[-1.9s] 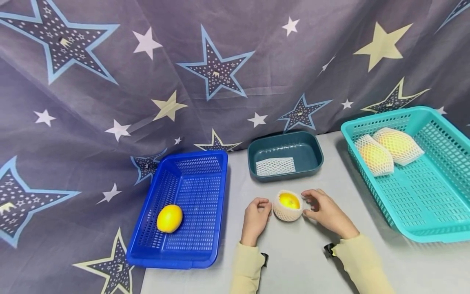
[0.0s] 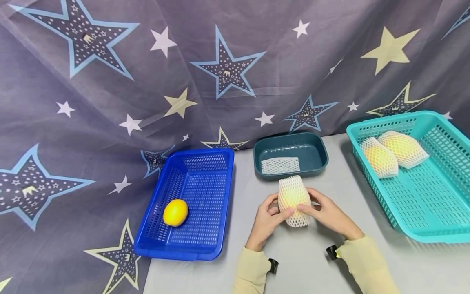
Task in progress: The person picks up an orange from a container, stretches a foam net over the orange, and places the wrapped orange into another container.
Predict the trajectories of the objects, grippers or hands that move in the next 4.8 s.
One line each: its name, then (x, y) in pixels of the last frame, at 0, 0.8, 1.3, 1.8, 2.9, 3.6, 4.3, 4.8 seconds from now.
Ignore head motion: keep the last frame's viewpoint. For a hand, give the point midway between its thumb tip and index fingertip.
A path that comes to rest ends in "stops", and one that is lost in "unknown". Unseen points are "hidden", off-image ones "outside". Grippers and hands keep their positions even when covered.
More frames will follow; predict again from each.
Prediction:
orange wrapped in white foam net: (294, 201) (309, 199) (326, 196) (347, 194) (398, 188) (448, 183) (461, 180) (457, 188)
left hand: (282, 200) (297, 199) (313, 197) (331, 194) (362, 194) (377, 200) stops
right hand: (290, 195) (303, 194) (320, 190) (343, 189) (394, 181) (447, 178) (461, 175) (458, 183)

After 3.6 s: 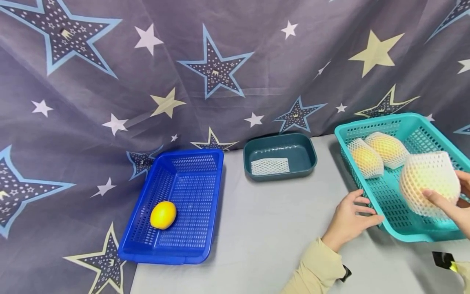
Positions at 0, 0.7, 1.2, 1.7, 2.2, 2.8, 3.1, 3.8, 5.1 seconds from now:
orange wrapped in white foam net: (430, 184) (441, 181) (438, 188) (432, 194) stops
left hand: (363, 200) (365, 201) (366, 202) (365, 202) (365, 203) (367, 209) (363, 210) (320, 208) (251, 192)
right hand: (429, 178) (441, 175) (439, 183) (434, 185) unknown

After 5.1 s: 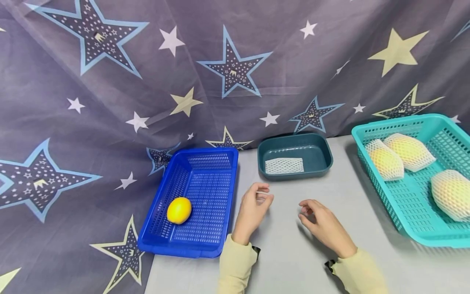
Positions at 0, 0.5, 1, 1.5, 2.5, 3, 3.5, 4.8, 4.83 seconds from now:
yellow orange: (179, 210) (179, 210) (179, 210) (179, 210) (182, 210) (182, 209) (184, 210) (205, 181) (206, 182)
left hand: (266, 190) (240, 169) (203, 174) (182, 183) (176, 203) (177, 201) (179, 202) (199, 175) (200, 175)
right hand: (293, 209) (273, 211) (255, 214) (247, 218) (227, 223) (222, 223) stops

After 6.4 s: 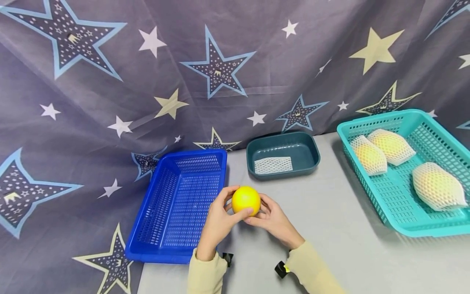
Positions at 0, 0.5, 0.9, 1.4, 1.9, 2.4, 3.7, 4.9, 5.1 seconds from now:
yellow orange: (246, 202) (259, 204) (272, 202) (283, 201) stops
left hand: (240, 197) (252, 199) (265, 199) (276, 198) (279, 199) stops
right hand: (241, 204) (253, 205) (266, 203) (276, 202) (280, 204) (282, 204) (279, 161) stops

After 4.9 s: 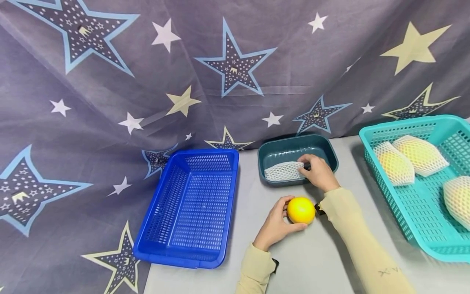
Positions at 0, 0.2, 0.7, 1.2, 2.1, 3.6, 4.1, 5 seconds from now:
white foam net: (285, 171) (285, 168) (286, 167) (284, 173) (315, 217) (303, 199) (303, 204) (305, 203)
left hand: (294, 209) (293, 209) (292, 208) (279, 200) (286, 205) (278, 203) (279, 206) (280, 199)
right hand: (292, 165) (293, 162) (297, 160) (298, 166) (289, 198) (306, 193) (308, 196) (310, 196)

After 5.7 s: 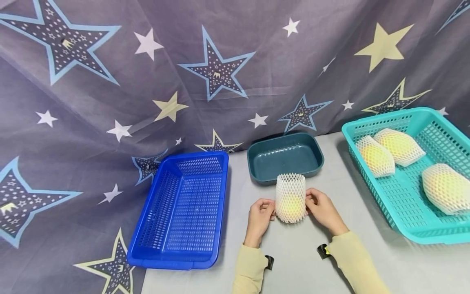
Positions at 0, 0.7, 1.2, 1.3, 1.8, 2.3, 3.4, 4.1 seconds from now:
yellow orange: (291, 208) (291, 209) (291, 212) (291, 212) (291, 206) (293, 199) (335, 190) (384, 191)
white foam net: (291, 198) (291, 202) (291, 210) (291, 209) (291, 205) (293, 198) (333, 189) (381, 190)
left hand: (268, 200) (277, 201) (277, 211) (277, 211) (276, 205) (277, 198) (314, 191) (351, 198)
right hand: (297, 197) (287, 200) (288, 209) (288, 209) (288, 203) (292, 194) (327, 188) (375, 186)

